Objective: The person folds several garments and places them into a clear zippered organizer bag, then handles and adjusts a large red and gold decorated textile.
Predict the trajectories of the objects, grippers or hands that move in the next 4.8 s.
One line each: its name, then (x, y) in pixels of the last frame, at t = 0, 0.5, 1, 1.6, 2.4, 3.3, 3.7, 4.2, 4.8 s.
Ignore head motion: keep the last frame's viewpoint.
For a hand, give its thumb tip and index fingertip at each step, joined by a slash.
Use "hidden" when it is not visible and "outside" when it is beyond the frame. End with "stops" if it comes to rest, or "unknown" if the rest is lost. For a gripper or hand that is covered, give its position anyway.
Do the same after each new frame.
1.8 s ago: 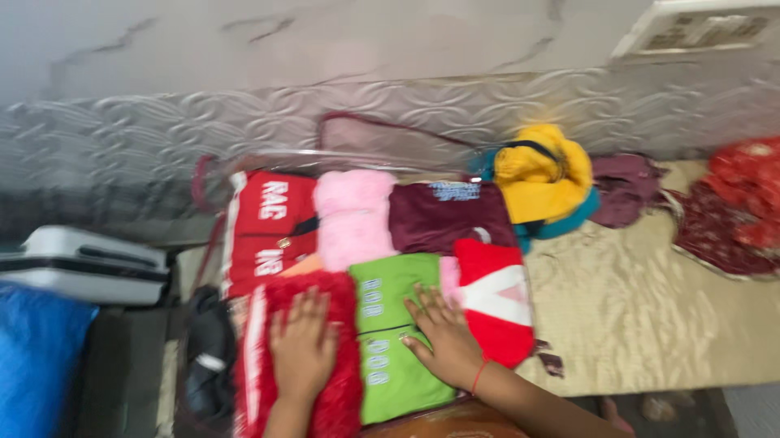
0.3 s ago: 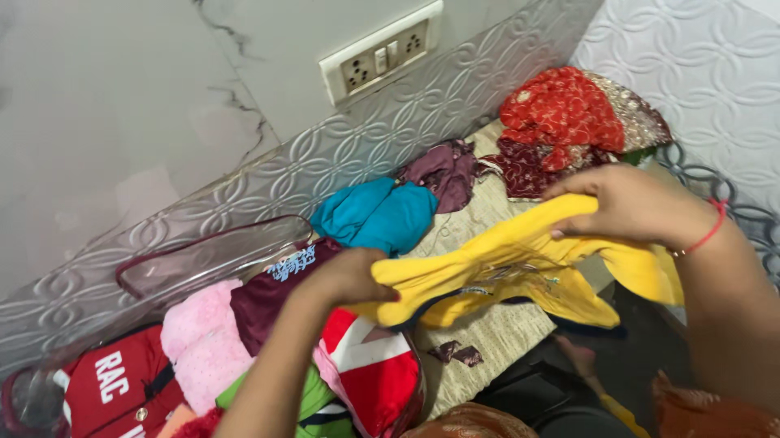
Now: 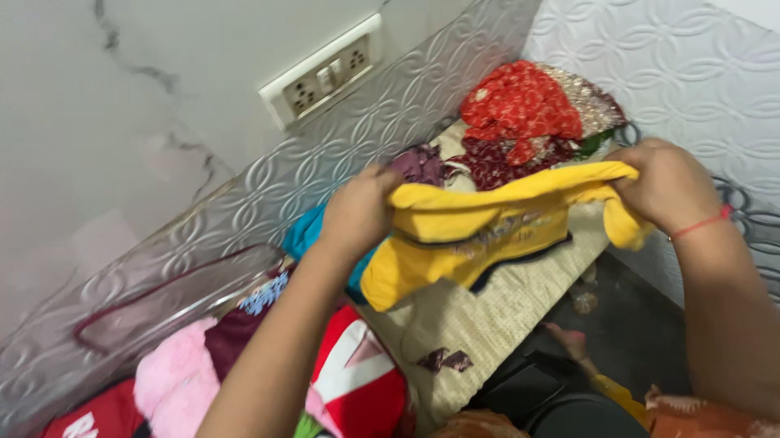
yellow hoodie with navy hem: (481, 229) (506, 223) (485, 242) (477, 251) (489, 244) (488, 242) (494, 242) (479, 253) (491, 282)
left hand: (391, 210)/(401, 191) (453, 305)/(471, 294) (407, 261)/(397, 256) (404, 227)/(383, 216) (438, 262)/(442, 256) (464, 241)/(453, 231) (467, 253)/(466, 243) (379, 202)/(372, 196) (460, 262)/(438, 252)
right hand: (616, 187)/(606, 171) (635, 286)/(635, 268) (486, 285)/(477, 277) (482, 273)/(480, 262) (465, 307)/(462, 293) (500, 214)/(536, 195) (509, 196)/(514, 191) (519, 238)/(514, 228) (520, 274)/(535, 273)

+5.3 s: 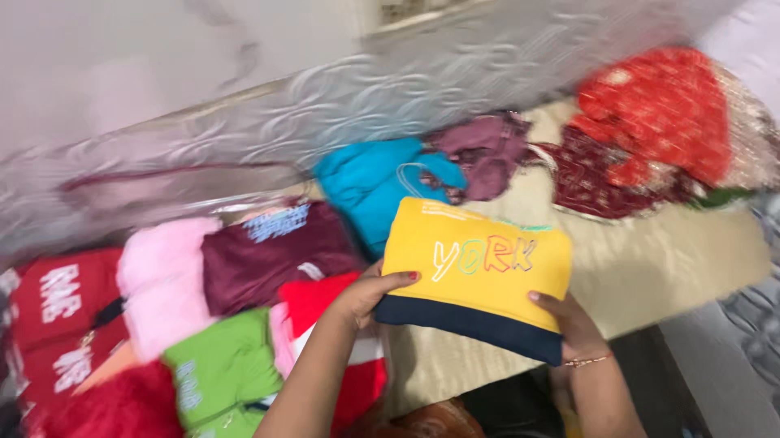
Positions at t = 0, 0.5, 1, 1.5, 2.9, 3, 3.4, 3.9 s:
yellow hoodie with navy hem: (475, 274) (280, 309) (140, 297) (173, 298) (148, 301) stops
left hand: (414, 278)/(418, 257) (118, 379)/(151, 353) outside (139, 332)/(112, 307) (306, 301)/(268, 261) (354, 308)/(324, 264) (455, 264)/(430, 239) (478, 276)/(453, 269)
right hand: (532, 299)/(519, 277) (313, 326)/(303, 298) (132, 302)/(139, 250) (145, 342)/(125, 304) (505, 327)/(526, 307) (488, 345)/(504, 319) (565, 273)/(570, 265) (542, 189)/(540, 186)

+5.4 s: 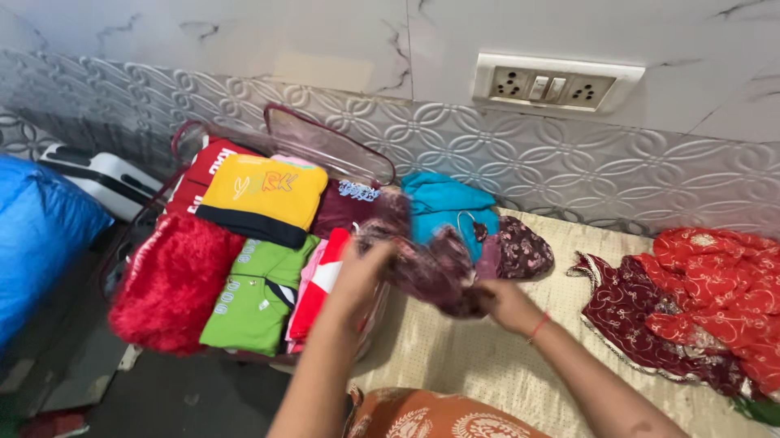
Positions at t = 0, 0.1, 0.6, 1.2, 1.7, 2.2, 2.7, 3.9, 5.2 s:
purple floral blouse: (439, 265) (417, 248) (485, 317) (416, 247) (395, 88) (300, 234) (321, 249) (287, 265) (302, 260)
teal garment: (447, 209) (447, 209) (447, 209) (447, 209) (447, 209) (447, 209) (447, 209) (441, 221) (465, 256)
left hand: (398, 253)/(401, 239) (367, 248)/(359, 237) (506, 298)/(503, 260) (399, 232)/(390, 189) (341, 270)/(346, 270) (193, 128)/(202, 113) (303, 224)/(277, 202) (340, 233)/(322, 210) (445, 265)/(431, 254)
right hand: (476, 294)/(466, 284) (495, 273)/(490, 269) (470, 225)/(458, 179) (390, 285)/(406, 175) (343, 80)/(343, 86) (280, 247)/(264, 230) (315, 240)/(327, 239) (446, 214)/(436, 195) (491, 256)/(505, 252)

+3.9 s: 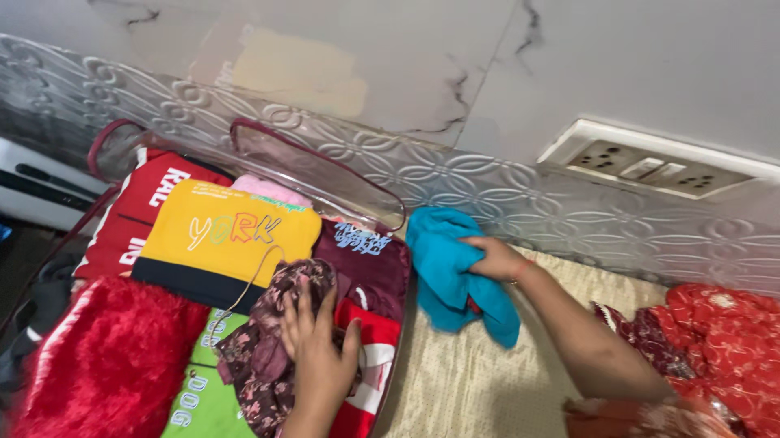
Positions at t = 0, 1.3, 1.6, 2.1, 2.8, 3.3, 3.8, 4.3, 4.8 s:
purple floral blouse: (278, 347) (286, 330) stops
teal garment: (457, 270) (515, 295) (513, 287) (536, 314) (551, 350) (541, 356) (521, 369) (526, 372) (546, 377)
left hand: (358, 324)/(333, 289) (460, 323)/(441, 305) (456, 298)/(417, 276) (467, 300)/(466, 304) (473, 369)/(436, 318) (457, 425)/(479, 418) outside/(464, 425) (442, 374)/(402, 349) (458, 375)/(437, 351)
right hand: (469, 269)/(456, 243) (509, 311)/(521, 302) (524, 317)/(526, 312) (553, 346)/(544, 332) (543, 415)/(562, 367) (528, 365)/(539, 333) outside outside/(487, 433) (470, 432)/(488, 390)

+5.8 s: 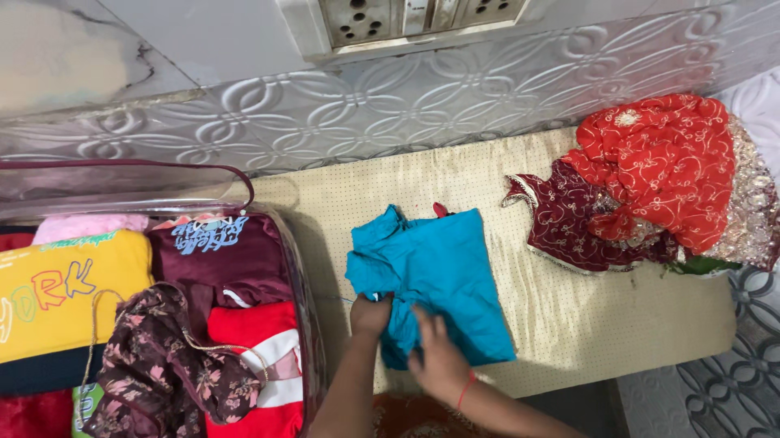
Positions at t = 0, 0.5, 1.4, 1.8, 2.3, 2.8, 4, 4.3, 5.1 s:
teal garment: (434, 286) (451, 279) (490, 284) (493, 287) (457, 290) (193, 433) outside outside outside
left hand: (393, 293)/(374, 293) (440, 286)/(409, 284) (497, 290)/(513, 270) (504, 292)/(512, 278) (377, 344)/(372, 325) outside/(129, 396) outside outside outside
right hand: (411, 356)/(419, 307) (395, 324)/(403, 304) (502, 297)/(501, 293) (494, 291)/(528, 261) (466, 270)/(451, 264) (198, 411)/(201, 325) outside outside outside

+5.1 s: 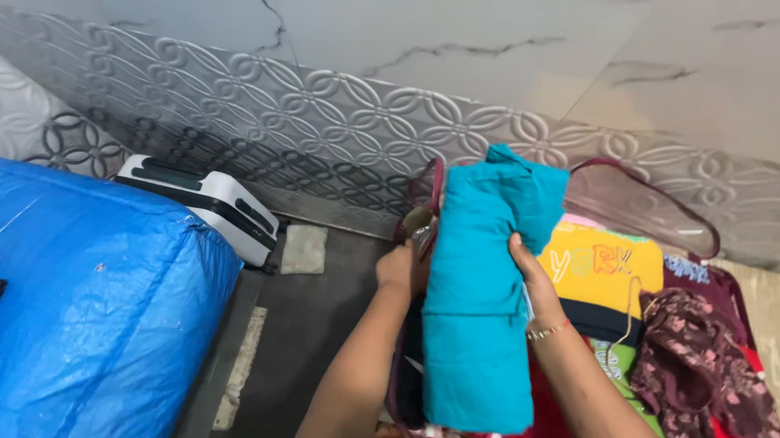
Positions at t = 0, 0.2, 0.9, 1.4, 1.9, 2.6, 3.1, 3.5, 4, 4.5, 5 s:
teal garment: (484, 292) (454, 280) (431, 304) (422, 332) (413, 311) (421, 301) (421, 292) (418, 280) (420, 267) (416, 257) (416, 261)
left hand: (417, 256)/(408, 248) (419, 255)/(415, 262) (400, 243)/(401, 245) (394, 237)/(392, 242) (386, 250)/(383, 237) (384, 266)/(394, 254) (382, 276)/(380, 254) (408, 335)/(386, 305) (415, 362)/(422, 318) (419, 407)/(432, 396) (419, 328)/(420, 307)
right hand: (513, 236)/(487, 229) (481, 244)/(475, 236) (440, 248)/(447, 225) (420, 267)/(418, 258) (410, 233)/(426, 220) (413, 256)/(410, 251) (412, 244)/(411, 233) (427, 338)/(391, 272) (433, 291)/(417, 283) (418, 277)/(404, 267) (424, 297)/(404, 283)

